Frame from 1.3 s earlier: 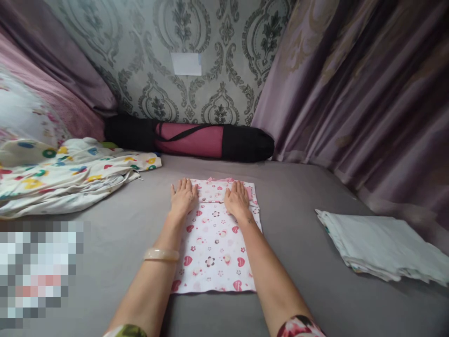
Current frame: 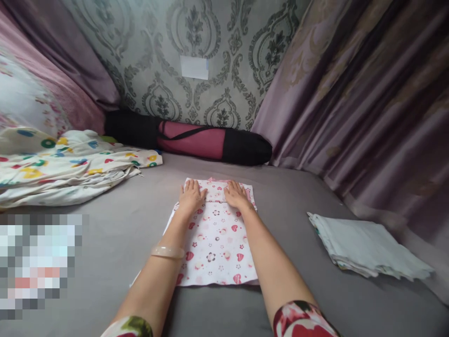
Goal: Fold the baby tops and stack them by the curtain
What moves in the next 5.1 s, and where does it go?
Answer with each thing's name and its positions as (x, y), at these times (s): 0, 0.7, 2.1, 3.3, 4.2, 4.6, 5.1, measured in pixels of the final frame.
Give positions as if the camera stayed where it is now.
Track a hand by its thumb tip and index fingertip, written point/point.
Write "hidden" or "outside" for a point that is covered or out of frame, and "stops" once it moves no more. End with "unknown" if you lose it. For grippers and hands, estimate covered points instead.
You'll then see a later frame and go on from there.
left hand: (205, 190)/(198, 182) (174, 172)/(180, 177) (199, 181)/(200, 177) (195, 184)/(196, 184) (165, 191)/(169, 191) (186, 245)/(194, 225) (176, 287)/(186, 271)
right hand: (226, 189)/(229, 182) (200, 187)/(205, 179) (208, 189)/(211, 178) (233, 221)/(232, 205) (233, 253)/(226, 237) (212, 254)/(207, 232) (249, 318)/(231, 291)

